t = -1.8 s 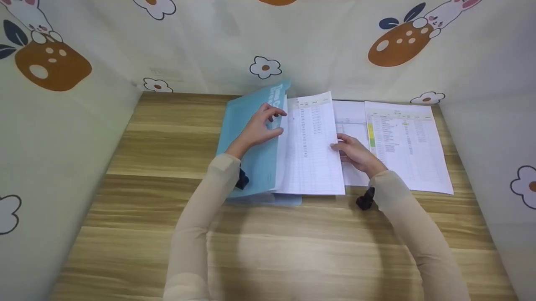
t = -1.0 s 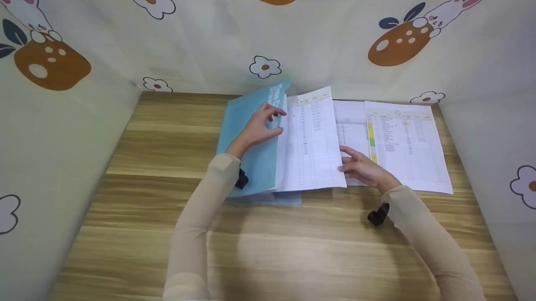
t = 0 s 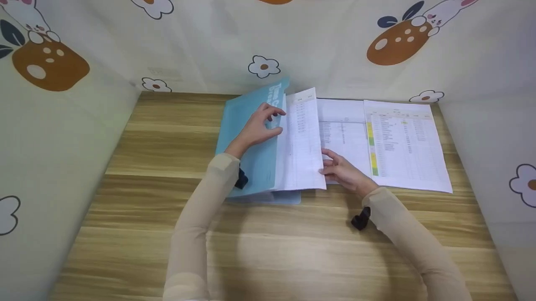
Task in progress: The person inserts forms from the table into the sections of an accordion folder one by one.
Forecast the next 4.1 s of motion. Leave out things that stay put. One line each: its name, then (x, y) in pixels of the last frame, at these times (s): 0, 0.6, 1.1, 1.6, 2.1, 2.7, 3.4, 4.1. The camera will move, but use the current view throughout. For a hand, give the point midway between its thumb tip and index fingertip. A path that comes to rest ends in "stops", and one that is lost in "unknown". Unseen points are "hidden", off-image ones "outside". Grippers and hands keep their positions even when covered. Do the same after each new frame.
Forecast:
white form with dense printed table: (301, 140) (297, 140) (293, 140) (290, 141) (289, 142) (287, 143) hidden hidden
right hand: (315, 163) (303, 165) (295, 167) (291, 166) (286, 168) (284, 167) (293, 159) (349, 140)

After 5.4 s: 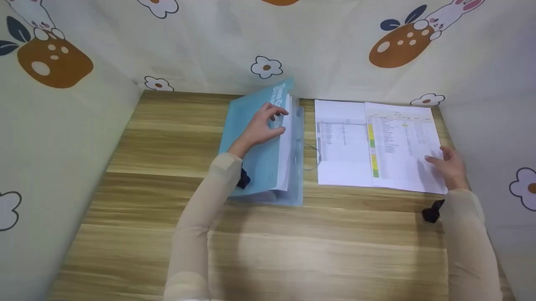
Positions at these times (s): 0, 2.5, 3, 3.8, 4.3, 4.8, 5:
form with yellow and green stripe: (407, 146) (413, 146) (407, 142) (375, 143) (363, 140) (359, 139) (359, 139)
right hand: (430, 153) (443, 165) (437, 166) (399, 172) (382, 173) (376, 173) (376, 173)

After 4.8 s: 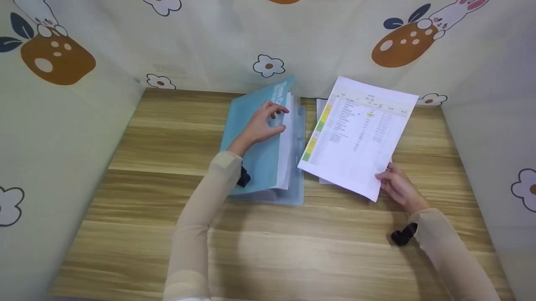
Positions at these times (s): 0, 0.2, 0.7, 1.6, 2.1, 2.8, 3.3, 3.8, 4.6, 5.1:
form with yellow and green stripe: (358, 137) (357, 137) (354, 138) (341, 150) (338, 157) (336, 163) (329, 156) (329, 154) (323, 154) (316, 148)
right hand: (374, 172) (373, 171) (369, 173) (358, 181) (360, 185) (359, 190) (353, 185) (352, 184) (349, 181) (345, 169)

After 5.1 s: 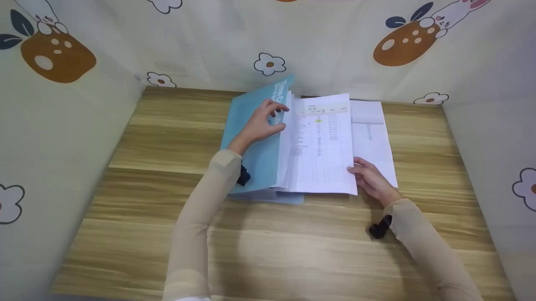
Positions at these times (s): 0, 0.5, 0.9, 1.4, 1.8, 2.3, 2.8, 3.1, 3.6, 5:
form with yellow and green stripe: (316, 145) (314, 144) (311, 145) (307, 146) (304, 145) (301, 146) (297, 146) (296, 146) (295, 149) (291, 147)
right hand: (344, 167) (335, 165) (324, 165) (315, 165) (310, 165) (303, 167) (295, 167) (293, 166) (295, 173) (290, 168)

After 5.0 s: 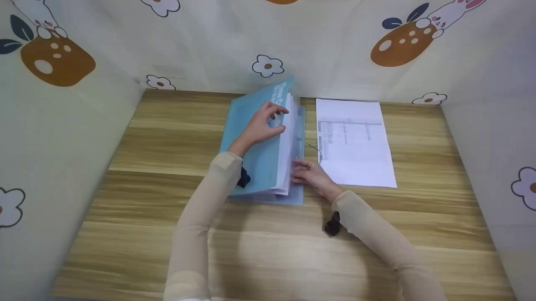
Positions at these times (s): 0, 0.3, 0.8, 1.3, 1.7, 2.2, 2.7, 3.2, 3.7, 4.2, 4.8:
white form with gray table: (353, 142) (353, 142) (353, 142) (353, 142) (353, 142) (354, 142) (354, 142) (354, 143) (364, 141) (366, 143) (359, 145)
right hand: (289, 169) (301, 160) (348, 140) (379, 143) (382, 150) (381, 152) (384, 153) (382, 159) (393, 162) (386, 171) (377, 176)

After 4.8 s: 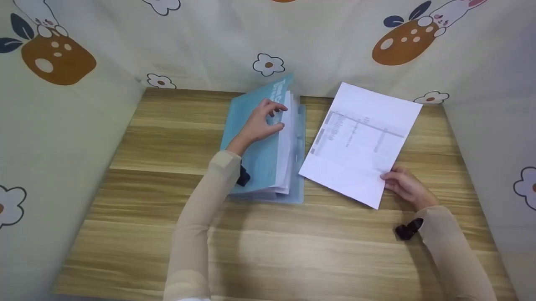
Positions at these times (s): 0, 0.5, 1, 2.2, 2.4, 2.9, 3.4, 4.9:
white form with gray table: (360, 144) (353, 150) (348, 155) (327, 156) (323, 153) (318, 146) (317, 148) (305, 148)
right hand: (378, 175) (372, 181) (368, 183) (352, 178) (349, 174) (346, 165) (344, 168) (317, 166)

